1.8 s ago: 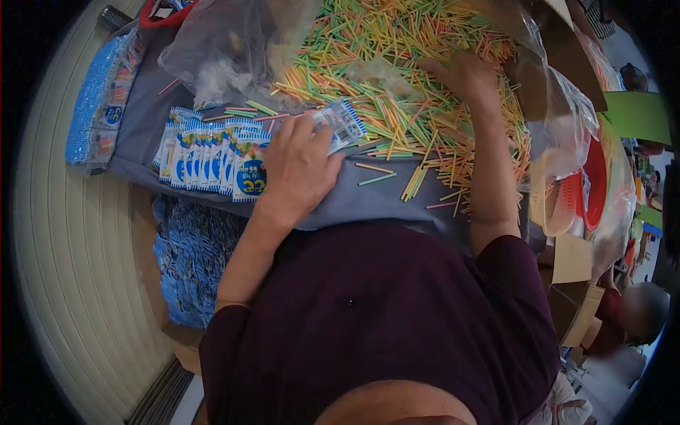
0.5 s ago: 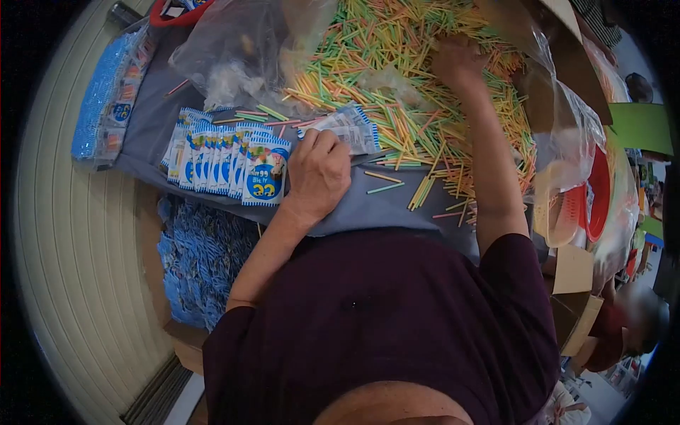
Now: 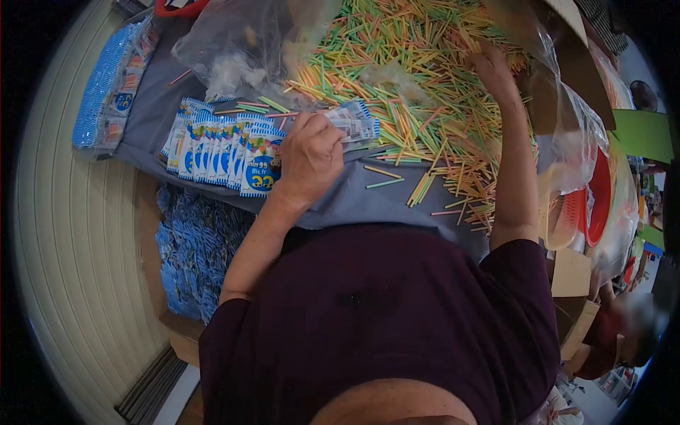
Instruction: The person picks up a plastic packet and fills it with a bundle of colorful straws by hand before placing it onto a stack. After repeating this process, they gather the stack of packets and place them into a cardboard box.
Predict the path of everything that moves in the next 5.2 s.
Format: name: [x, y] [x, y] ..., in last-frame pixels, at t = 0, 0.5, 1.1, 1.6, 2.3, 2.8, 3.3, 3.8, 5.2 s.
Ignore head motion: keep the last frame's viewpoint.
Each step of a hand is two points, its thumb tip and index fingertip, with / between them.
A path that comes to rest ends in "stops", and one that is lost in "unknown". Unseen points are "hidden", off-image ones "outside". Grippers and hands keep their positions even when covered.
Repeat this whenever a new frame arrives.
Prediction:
blue and white plastic packet: [343, 123] [343, 124] [354, 121] [405, 68] [404, 89] [274, 152] [271, 159] stops
bundle of colorful straws: [474, 45] [468, 47] [474, 51] [469, 38] [412, 75] hidden hidden hidden hidden
bundle of colorful straws: hidden hidden hidden hidden hidden hidden hidden [464, 37] [486, 60]
left hand: [336, 140]/[339, 136] [337, 144]/[336, 143] [336, 139]/[334, 133] [392, 86]/[389, 76] [404, 109]/[402, 91] [272, 158]/[263, 127] [343, 155]/[349, 138] [349, 142]/[350, 136] [331, 133]/[330, 128]
right hand: [470, 53]/[470, 35] [468, 52]/[464, 44] [480, 27]/[450, 32] [463, 16]/[402, 27] [399, 25]/[366, 22] [458, 59]/[431, 30] [459, 53]/[436, 33] [446, 40]/[446, 33] [464, 38]/[450, 49]

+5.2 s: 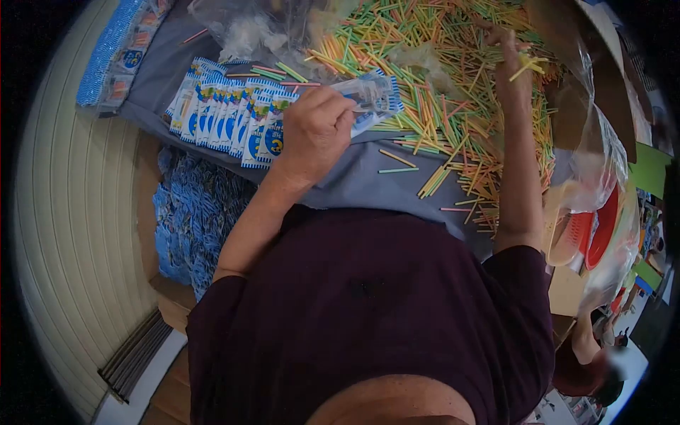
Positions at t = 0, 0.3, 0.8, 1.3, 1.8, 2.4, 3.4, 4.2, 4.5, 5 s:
blue and white plastic packet: [363, 98] [430, 65] [451, 58] [442, 52] [453, 38] [442, 33] [388, 113] [387, 113] [353, 117] [277, 124]
bundle of colorful straws: [521, 64] [533, 56] [519, 53] [511, 44] [500, 38] hidden hidden hidden hidden hidden
left hand: [350, 109]/[351, 105] [415, 80]/[408, 74] [436, 77]/[430, 67] [432, 70]/[427, 60] [445, 59]/[439, 47] [429, 49]/[427, 35] [368, 118]/[384, 102] [374, 126]/[376, 108] [355, 143]/[350, 126] [279, 144]/[276, 98]
right hand: [502, 37]/[485, 45] [558, 35]/[513, 31] [535, 32]/[482, 22] [535, 23]/[466, 9] [499, 3]/outside [480, 51]/[487, 41] [473, 65]/[464, 55] [400, 106]/[408, 100] [376, 143]/[375, 119] [366, 141]/[365, 134]

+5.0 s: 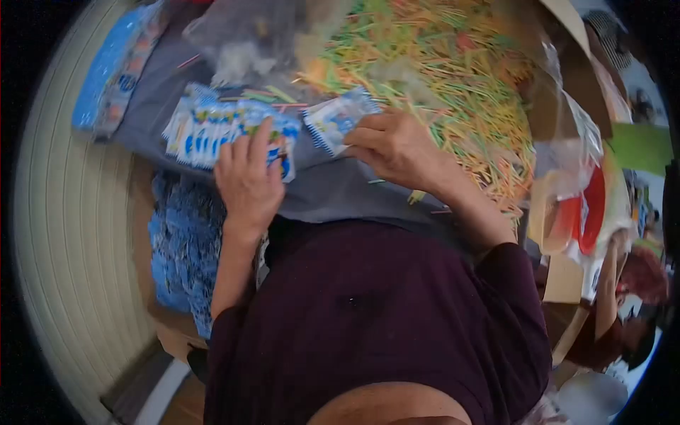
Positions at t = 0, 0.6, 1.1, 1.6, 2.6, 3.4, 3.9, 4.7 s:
blue and white plastic packet: [340, 119] [347, 111] [345, 111] [344, 113] [344, 115] [347, 113] [399, 75] [415, 70]
bundle of colorful straws: hidden hidden hidden [506, 66] [502, 73] [494, 59] [460, 50] [447, 54]
left hand: [273, 162]/[270, 118] [352, 149]/[357, 129] [353, 138]/[356, 129] [346, 138]/[351, 130] [338, 135]/[343, 128] [337, 129]/[337, 124] [395, 93]/[390, 83] [424, 83]/[422, 61]
right hand: [355, 152]/[353, 145] [495, 96]/[496, 74] [493, 89]/[486, 74] [497, 69]/[496, 56] [490, 85]/[487, 68] [486, 36]/[465, 33] [464, 25]/[406, 31] [444, 20]/[393, 21]

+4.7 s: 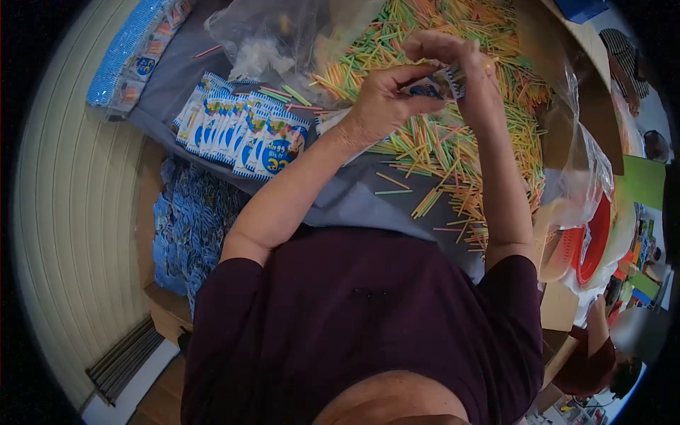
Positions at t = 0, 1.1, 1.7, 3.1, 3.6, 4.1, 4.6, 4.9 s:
blue and white plastic packet: [433, 86] [365, 141] [358, 154] [282, 151] stops
blue and white plastic packet: hidden hidden [363, 124] [361, 127] [361, 124] [358, 124] [379, 115] [429, 101]
bundle of colorful straws: hidden hidden hidden [522, 102] [526, 97] [526, 104] [529, 104] [495, 98]
left hand: [441, 101]/[442, 77] [368, 159]/[366, 139] [363, 174]/[364, 160] [360, 162]/[365, 141] [356, 151]/[359, 148] [351, 149]/[355, 145] [365, 128]/[365, 120] [420, 114]/[418, 106]
right hand: [469, 39]/[416, 34] [407, 137]/[400, 126] [394, 156]/[394, 154] [518, 115]/[522, 95] [518, 82]/[510, 81] [519, 86]/[498, 76] [553, 89]/[498, 60] [530, 84]/[452, 53]

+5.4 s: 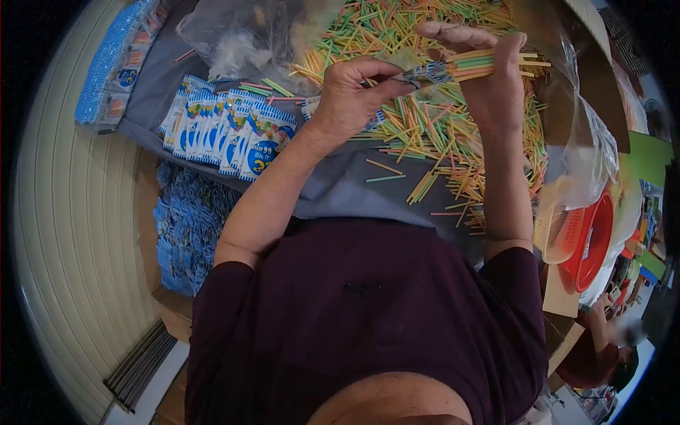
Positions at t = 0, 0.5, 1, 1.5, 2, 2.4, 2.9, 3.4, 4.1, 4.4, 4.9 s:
blue and white plastic packet: [423, 74] [404, 75] [405, 80] [411, 72] [395, 79] [390, 93] [360, 124] [268, 152] stops
bundle of colorful straws: [489, 64] [475, 74] [470, 74] [451, 52] [420, 67] hidden hidden hidden hidden hidden hidden
left hand: [406, 90]/[404, 79] [396, 84]/[395, 77] [390, 88]/[392, 78] [396, 85]/[395, 72] [405, 102]/[398, 78] [388, 103]/[384, 85] [367, 127]/[364, 109] [274, 152]/[267, 137] [344, 145]/[349, 134] [350, 134]/[356, 125] [341, 134]/[348, 125]
right hand: [524, 39]/[443, 28] [464, 58]/[412, 42] [489, 45]/[422, 46] [422, 30]/[384, 53] [427, 36]/[365, 22] [536, 47]/[445, 4] [381, 160]/[353, 123] [473, 132]/[458, 100] [513, 107]/[515, 82] [518, 107]/[517, 89] [520, 93]/[520, 75]

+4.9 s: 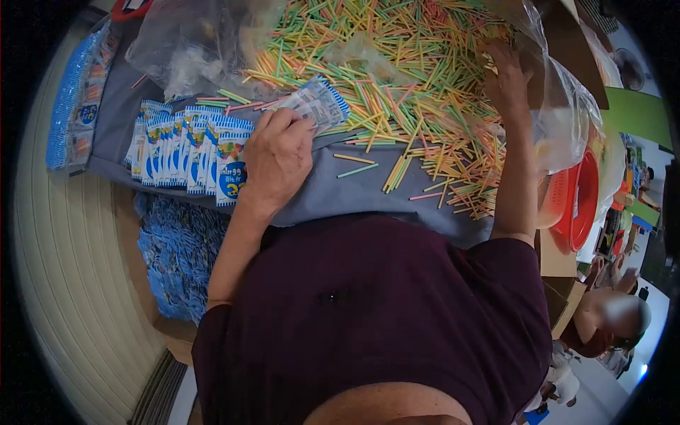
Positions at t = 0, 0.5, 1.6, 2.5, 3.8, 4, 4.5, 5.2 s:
blue and white plastic packet: [308, 106] [311, 114] [361, 82] [358, 97] [314, 129] [292, 168] [248, 167] [244, 170]
bundle of colorful straws: [493, 57] [464, 54] [420, 57] [373, 71] hidden hidden hidden hidden
left hand: [304, 133]/[309, 123] [303, 137]/[304, 128] [350, 100]/[344, 93] [362, 115]/[363, 82] [328, 134]/[328, 114] [277, 168]/[281, 149] [241, 150]/[257, 129] [316, 147]/[324, 131]
right hand: [485, 62]/[483, 44] [444, 49]/[444, 39] [424, 28]/[349, 46] [349, 30]/[309, 23] [312, 139]/[277, 90] [326, 155]/[300, 136] [487, 81]/[454, 49] [480, 69]/[480, 52]

